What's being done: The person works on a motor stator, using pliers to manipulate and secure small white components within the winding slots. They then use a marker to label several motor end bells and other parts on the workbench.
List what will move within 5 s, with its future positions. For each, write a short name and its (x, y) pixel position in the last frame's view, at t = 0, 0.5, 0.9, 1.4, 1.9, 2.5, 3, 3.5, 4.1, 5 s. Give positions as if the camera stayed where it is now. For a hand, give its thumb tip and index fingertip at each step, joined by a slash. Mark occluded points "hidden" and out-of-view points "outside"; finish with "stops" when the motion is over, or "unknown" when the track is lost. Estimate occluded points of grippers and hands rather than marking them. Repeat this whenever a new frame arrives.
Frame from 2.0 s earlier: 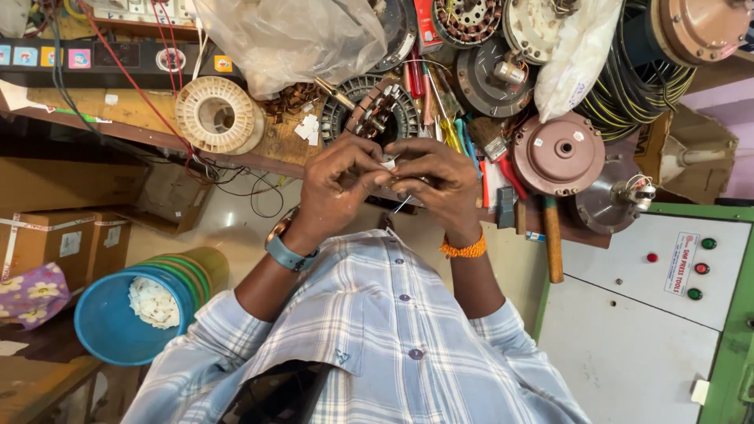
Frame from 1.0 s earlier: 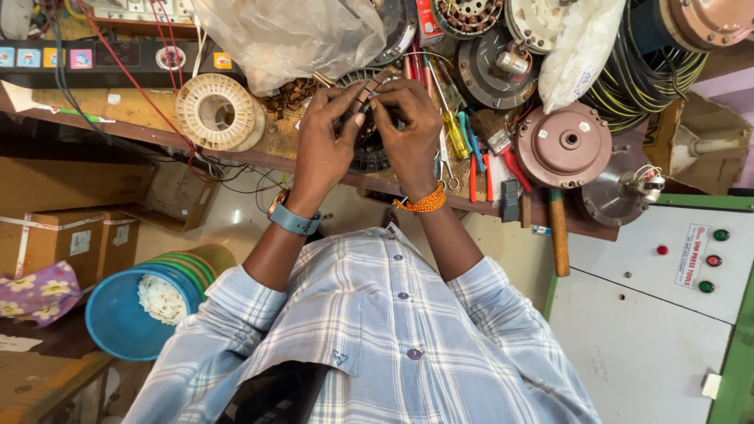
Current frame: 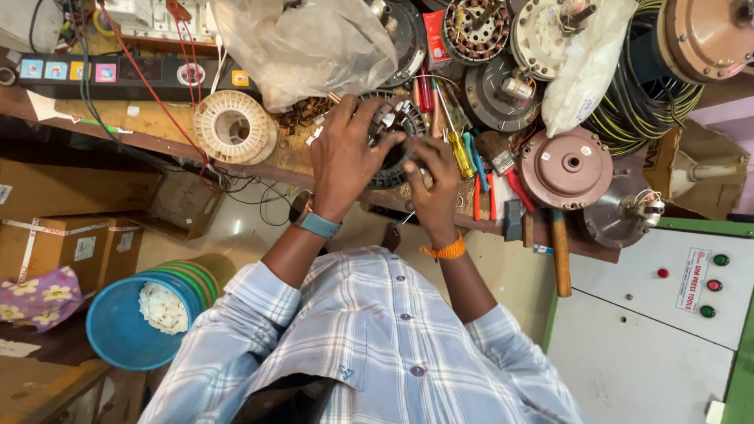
steel scissors: (441, 167) (441, 167) (441, 167) (441, 167) (441, 167) (445, 178) (476, 204) (406, 209) (405, 200) (449, 184)
small white insulation paper piece: hidden hidden hidden hidden hidden (283, 145) (329, 142) (397, 172) (397, 167) (387, 176)
left hand: (398, 137)/(379, 105) (382, 121)/(366, 96) (375, 124)/(361, 113) (309, 155)/(302, 141) (314, 137)/(308, 129) (283, 142)/(283, 138) (322, 136)/(324, 130) (392, 168)/(395, 164) (394, 160)/(396, 161) (383, 175)/(380, 170)
right hand: (406, 160)/(410, 146) (418, 182)/(414, 181) (422, 192)/(416, 190) (469, 202)/(461, 201) (478, 208)/(468, 209) (444, 207)/(453, 190) (445, 244)/(446, 222) (388, 279)/(374, 233) (394, 258)/(383, 232) (453, 211)/(456, 203)

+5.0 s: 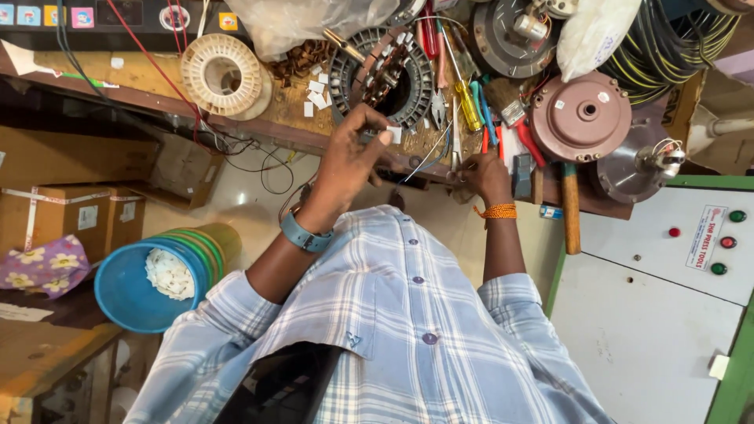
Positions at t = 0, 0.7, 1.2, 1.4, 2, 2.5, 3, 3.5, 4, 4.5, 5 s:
small white insulation paper piece: (394, 134) (391, 165) (396, 168) (398, 163) (387, 95) hidden hidden hidden hidden hidden hidden
left hand: (390, 133)/(386, 128) (393, 168)/(391, 160) (400, 161)/(385, 163) (397, 149)/(387, 160) (367, 112)/(348, 81) (371, 81)/(374, 55) (379, 92)/(377, 46) (391, 69)/(379, 53) (389, 78)/(376, 56) (316, 133)/(311, 112) (296, 151)/(295, 136)
right hand: (459, 172)/(463, 163) (395, 168)/(397, 163) (402, 165)/(405, 160) (399, 168)/(408, 156) (391, 104)/(393, 102) (388, 71)/(393, 68) (383, 71)/(388, 55) (454, 148)/(450, 141) (460, 159)/(455, 152) (482, 173)/(476, 168) (446, 185)/(464, 169)

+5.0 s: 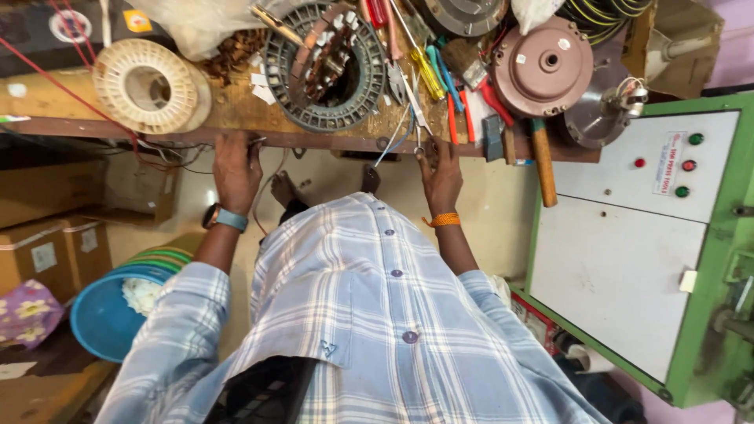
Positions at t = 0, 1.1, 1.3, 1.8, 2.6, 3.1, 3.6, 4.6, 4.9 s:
steel scissors: (418, 118) (398, 137) (396, 137) (391, 129) (388, 127) (423, 110) (407, 106) stops
small white insulation paper piece: hidden (377, 91) (376, 91) (375, 88) (369, 86) (352, 106) (357, 126) (349, 140) (342, 119)
left hand: (254, 144)/(249, 128) (373, 87)/(376, 84) (369, 87)/(372, 86) (371, 81)/(372, 84) (366, 78)/(368, 85) (347, 102)/(343, 101) (356, 126)/(350, 130) (348, 144)/(339, 154) (332, 127)/(333, 120)
right hand: (418, 153)/(434, 133) (388, 212)/(368, 169) (390, 215)/(369, 168) (389, 203)/(369, 164) (381, 185)/(374, 170) (413, 141)/(429, 135) (366, 126)/(363, 111) (352, 154)/(355, 141) (351, 129)/(355, 125)

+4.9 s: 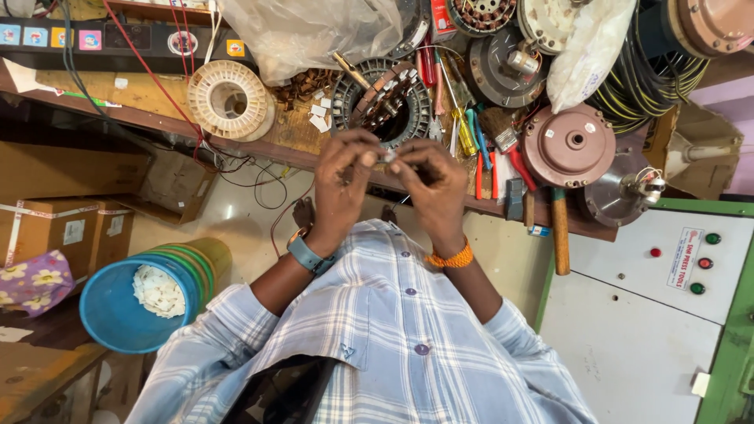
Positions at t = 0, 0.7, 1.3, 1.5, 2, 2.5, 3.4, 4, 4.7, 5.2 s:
steel scissors: (454, 139) (454, 139) (454, 139) (454, 139) (454, 139) (454, 139) (451, 163) (487, 183) (422, 186) (423, 181)
small white insulation paper piece: hidden hidden hidden hidden hidden hidden (315, 106) (351, 114) (411, 147) (409, 147)
left hand: (378, 159)/(379, 154) (372, 110)/(373, 73) (401, 103)/(378, 72) (394, 90)/(380, 77) (362, 98)/(355, 84) (308, 128)/(323, 97) (315, 116)/(308, 95) (344, 113)/(345, 98) (404, 143)/(408, 138) (405, 140)/(405, 140)
right hand: (394, 164)/(397, 161) (391, 92)/(396, 87) (426, 147)/(426, 142) (442, 175)/(440, 173) (437, 187)/(436, 185) (464, 185)/(459, 184) (441, 191)/(453, 178) (445, 219)/(445, 197) (403, 255)/(388, 215) (407, 244)/(396, 218)

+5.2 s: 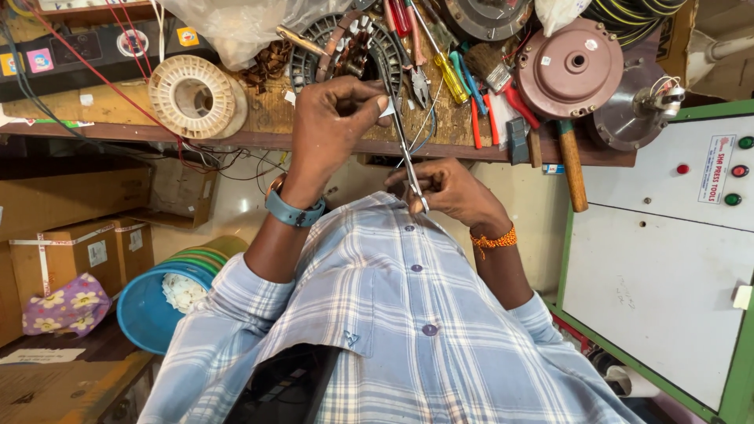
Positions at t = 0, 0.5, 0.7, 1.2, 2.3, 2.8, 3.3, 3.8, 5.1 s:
steel scissors: (403, 144) (402, 148) (438, 118) (443, 101) stops
small white insulation paper piece: (386, 107) (383, 107) (365, 86) (364, 145) (373, 154) (367, 126) hidden hidden hidden
left hand: (380, 101)/(381, 101) (377, 99)/(379, 98) (361, 83)/(360, 82) (361, 142)/(358, 135) (385, 163)/(360, 159) (362, 130)/(356, 137) (331, 82)/(321, 49) (339, 71)/(332, 32) (287, 100)/(280, 96)
right hand: (405, 211)/(390, 185) (397, 207)/(392, 193) (416, 168)/(420, 138) (436, 123)/(446, 113) (386, 152)/(386, 147) (374, 136)/(377, 129) (344, 62)/(347, 58) (355, 50)/(358, 41) (436, 139)/(431, 134)

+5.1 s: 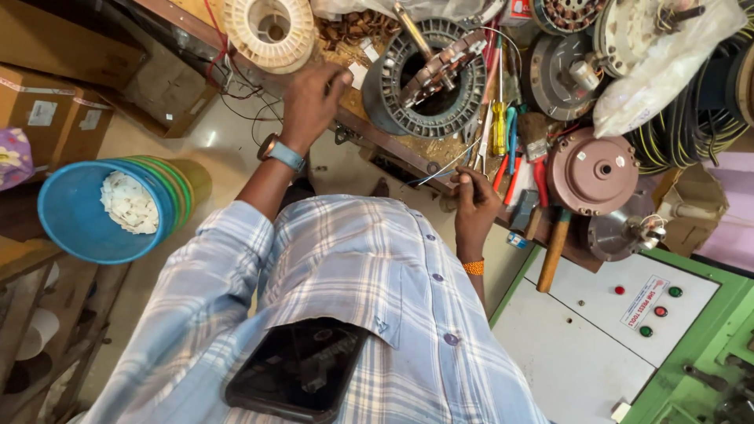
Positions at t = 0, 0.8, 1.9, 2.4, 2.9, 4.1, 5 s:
steel scissors: (483, 144) (483, 144) (501, 202) (476, 192) (471, 187) (466, 189) (477, 137)
small white insulation paper piece: hidden (330, 105) (454, 140) (479, 153) (477, 149) (473, 148) (424, 151)
left hand: (351, 71)/(344, 63) (326, 126)/(324, 99) (447, 139)/(454, 126) (478, 147)/(485, 141) (475, 144)/(481, 138) (474, 139)/(476, 140) (422, 149)/(418, 149)
right hand: (463, 175)/(460, 169) (478, 184)/(475, 180) (445, 230)/(450, 203) (431, 248)/(426, 203) (433, 244)/(428, 201) (427, 237)/(426, 206) (448, 148)/(452, 136)

